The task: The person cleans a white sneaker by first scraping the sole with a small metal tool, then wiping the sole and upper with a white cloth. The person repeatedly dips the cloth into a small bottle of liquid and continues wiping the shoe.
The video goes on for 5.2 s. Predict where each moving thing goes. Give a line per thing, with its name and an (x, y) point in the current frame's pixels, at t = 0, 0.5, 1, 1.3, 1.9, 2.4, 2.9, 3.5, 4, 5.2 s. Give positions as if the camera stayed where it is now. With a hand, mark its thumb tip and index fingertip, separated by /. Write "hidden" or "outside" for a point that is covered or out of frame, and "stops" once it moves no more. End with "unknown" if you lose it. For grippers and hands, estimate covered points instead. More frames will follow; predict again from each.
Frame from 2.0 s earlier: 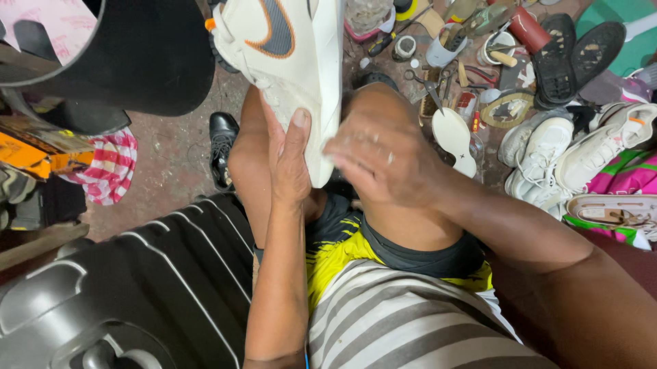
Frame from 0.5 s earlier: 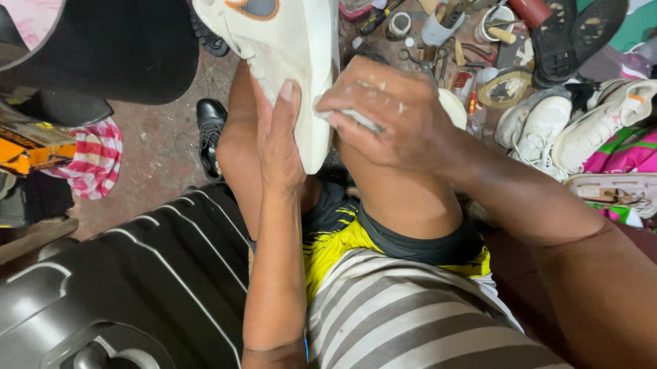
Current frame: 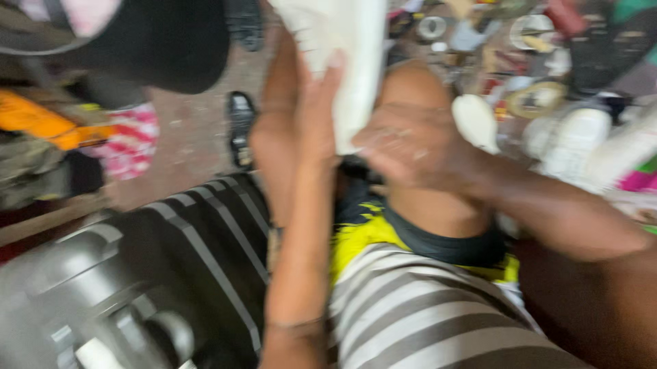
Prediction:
white sneaker with grey and orange swoosh: (344, 41) outside (363, 4) (366, 1) (340, 24) (346, 32) (359, 26) (368, 18) (360, 25) (344, 51)
small white cloth: hidden hidden hidden (433, 63) (388, 113) (440, 90) (383, 128) (382, 141) (424, 93) (393, 85)
left hand: (337, 66)/(315, 34) (372, 24)/(353, 6) (373, 25)/(347, 9) (359, 29)/(335, 10) (339, 61)/(318, 20) (351, 79)/(310, 25) (362, 66)/(316, 19) (365, 59)/(323, 10) (350, 56)/(338, 13) (296, 100)/(345, 71)
right hand: (383, 142)/(374, 132) (399, 97)/(394, 91) unknown

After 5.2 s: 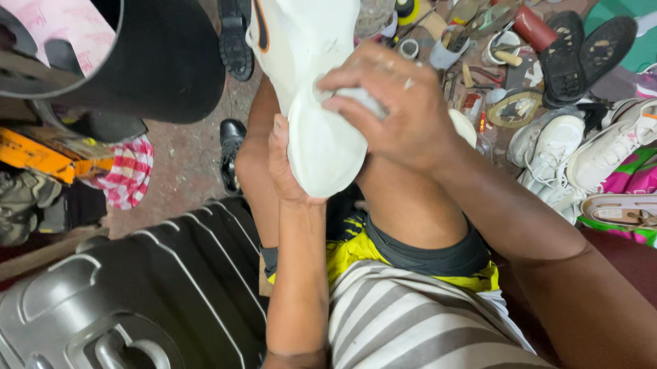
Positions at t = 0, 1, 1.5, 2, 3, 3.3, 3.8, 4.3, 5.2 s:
white sneaker with grey and orange swoosh: (313, 72) (328, 74) (327, 74) (323, 71) (330, 89) (318, 89) (305, 93) (317, 96) (278, 101)
small white cloth: (354, 98) (321, 137) (319, 131) (313, 149) (344, 168) (363, 148) (327, 119) (318, 146) (270, 164)
left hand: (272, 121)/(318, 89) (297, 124)/(332, 104) (295, 114)/(334, 97) (283, 102)/(324, 75) (275, 96)/(333, 69) (263, 101)/(322, 68) (268, 125)/(305, 94) (270, 124)/(319, 83) (267, 152)/(302, 123)
right hand: (333, 113)/(332, 95) (332, 142)/(321, 129) (333, 145)/(324, 137) (324, 145)/(320, 136) (342, 177)/(338, 165) (368, 163)/(361, 155) (333, 136)/(332, 130) (328, 148)/(319, 138) (273, 156)/(266, 149)

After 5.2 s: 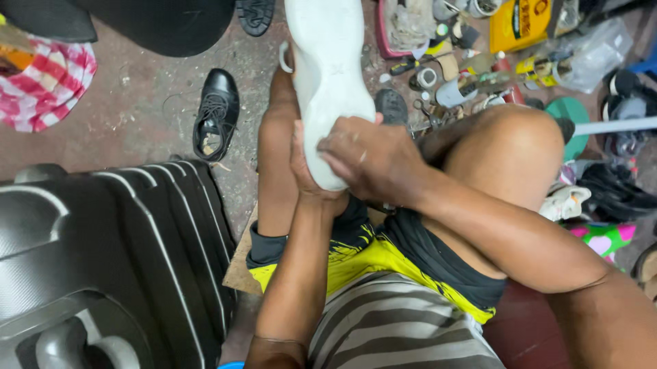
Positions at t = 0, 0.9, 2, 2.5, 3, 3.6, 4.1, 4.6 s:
white sneaker with grey and orange swoosh: (328, 77) (339, 85) (345, 73) (327, 72) (341, 83) (309, 88) (306, 91) (315, 89)
small white cloth: (324, 150) hidden (384, 117) (360, 135) (339, 151) (363, 156) (341, 181) (331, 120)
left hand: (295, 129)/(343, 111) (307, 131)/(336, 121) (328, 120)/(352, 100) (315, 106)/(344, 89) (300, 105)/(346, 90) (274, 113)/(315, 76) (269, 116)/(310, 74) (282, 120)/(320, 90)
right hand: (330, 141)/(329, 131) (335, 146)/(328, 138) (365, 117)/(366, 103) (347, 177)/(343, 169) (345, 153)/(342, 147) (357, 153)/(351, 140) (348, 178)/(339, 155) (338, 129)/(335, 127)

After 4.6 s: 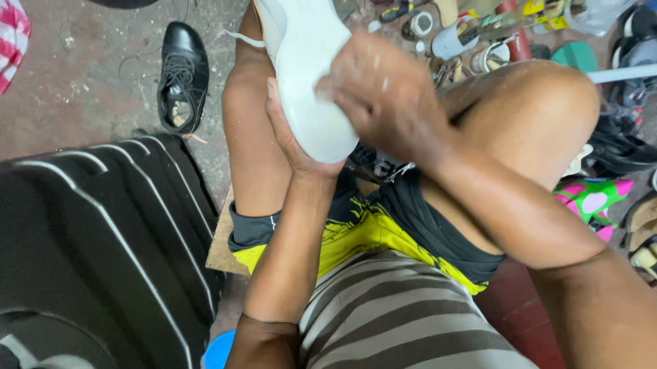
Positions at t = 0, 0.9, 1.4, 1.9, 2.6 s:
white sneaker with grey and orange swoosh: (308, 51) (314, 46) (339, 40) (358, 32) (346, 36)
small white cloth: (326, 92) (327, 149) (337, 139) (379, 62) (343, 153)
left hand: (267, 87)/(314, 53) (283, 91)/(324, 58) (296, 88)/(342, 60) (304, 74)/(349, 61) (292, 88)/(343, 67)
right hand: (334, 104)/(332, 101) (346, 149)/(334, 134) (345, 138)/(338, 134) (371, 75)/(370, 69) (353, 141)/(350, 133)

